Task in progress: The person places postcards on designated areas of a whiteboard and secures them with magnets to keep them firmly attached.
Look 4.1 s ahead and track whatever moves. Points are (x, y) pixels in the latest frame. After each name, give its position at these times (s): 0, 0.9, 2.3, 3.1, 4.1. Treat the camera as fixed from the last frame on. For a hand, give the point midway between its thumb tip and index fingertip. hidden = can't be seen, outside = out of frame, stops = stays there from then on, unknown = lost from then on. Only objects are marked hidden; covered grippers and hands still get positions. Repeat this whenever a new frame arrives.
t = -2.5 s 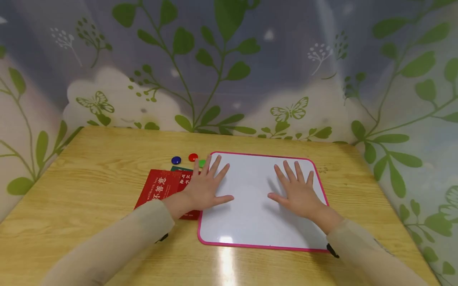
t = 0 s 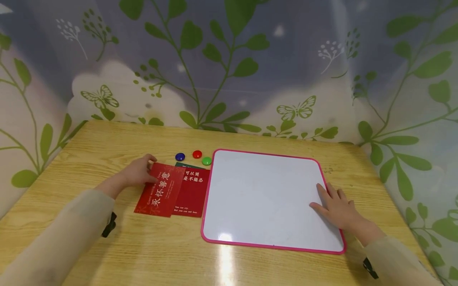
bright red postcard with large calligraphy: (160, 190) (168, 181) (231, 189) stops
left hand: (162, 169) (164, 156) (220, 164) (214, 157) (182, 154)

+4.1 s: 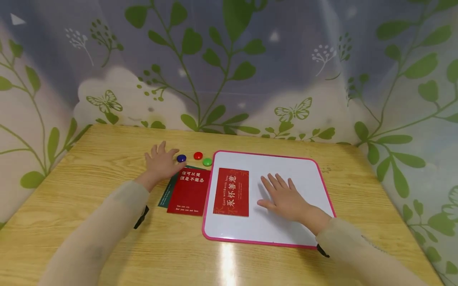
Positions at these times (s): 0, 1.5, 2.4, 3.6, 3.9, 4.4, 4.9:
blue round magnet: (181, 158) (181, 158) (192, 156) (229, 166) stops
left hand: (183, 155) (185, 157) (195, 156) (231, 165) (231, 165) (231, 167) (218, 169)
right hand: (258, 188) (232, 199) (232, 199) unknown

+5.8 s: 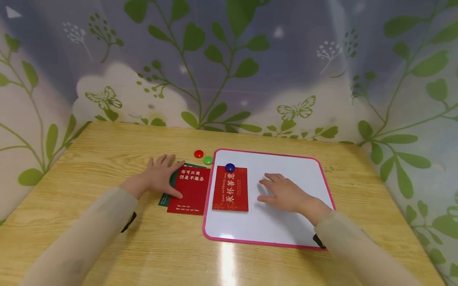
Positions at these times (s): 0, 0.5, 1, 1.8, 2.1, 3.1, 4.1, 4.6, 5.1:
dark red postcard with white text: (190, 190) (188, 189) (187, 189) (186, 187) (187, 182) (190, 175) (235, 176) (256, 181) (267, 188)
left hand: (187, 176) (186, 178) (185, 176) (182, 167) (181, 161) (179, 152) (221, 151) (239, 156) (252, 163)
right hand: (258, 189) (285, 187) (290, 187) (312, 194) (312, 196) (314, 197) unknown

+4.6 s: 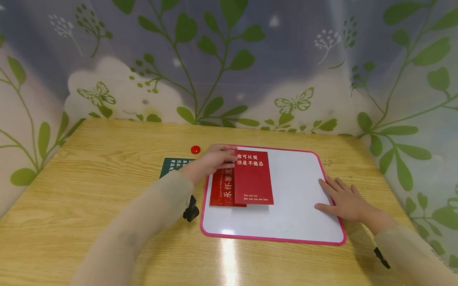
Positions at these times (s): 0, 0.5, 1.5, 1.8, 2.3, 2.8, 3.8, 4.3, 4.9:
dark red postcard with white text: (253, 177) (265, 184) (265, 185) (265, 185) (269, 187) stops
left hand: (237, 152) (250, 158) (252, 160) (250, 158) (248, 152) (235, 146) (204, 150) (201, 154) (204, 155)

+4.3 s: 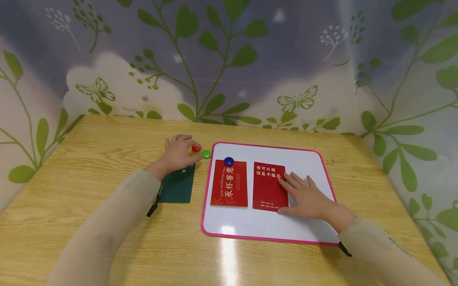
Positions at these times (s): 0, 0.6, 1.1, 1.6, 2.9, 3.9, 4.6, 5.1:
green round magnet: (206, 154) (206, 154) (206, 154) (206, 154) (237, 151) (259, 159) (263, 163) (266, 163)
left hand: (202, 152) (205, 153) (208, 155) (209, 154) (237, 152) (259, 159) (263, 161) (265, 162)

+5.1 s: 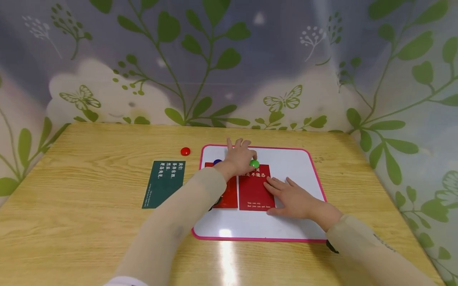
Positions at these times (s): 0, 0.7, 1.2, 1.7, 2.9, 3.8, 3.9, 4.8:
dark green postcard: (164, 183) (164, 183) (164, 183) (164, 183) (164, 183) (148, 184) (148, 183) (145, 179)
left hand: (254, 163) (252, 165) (240, 160) (214, 160) (164, 169) (161, 162) (161, 161) (151, 153)

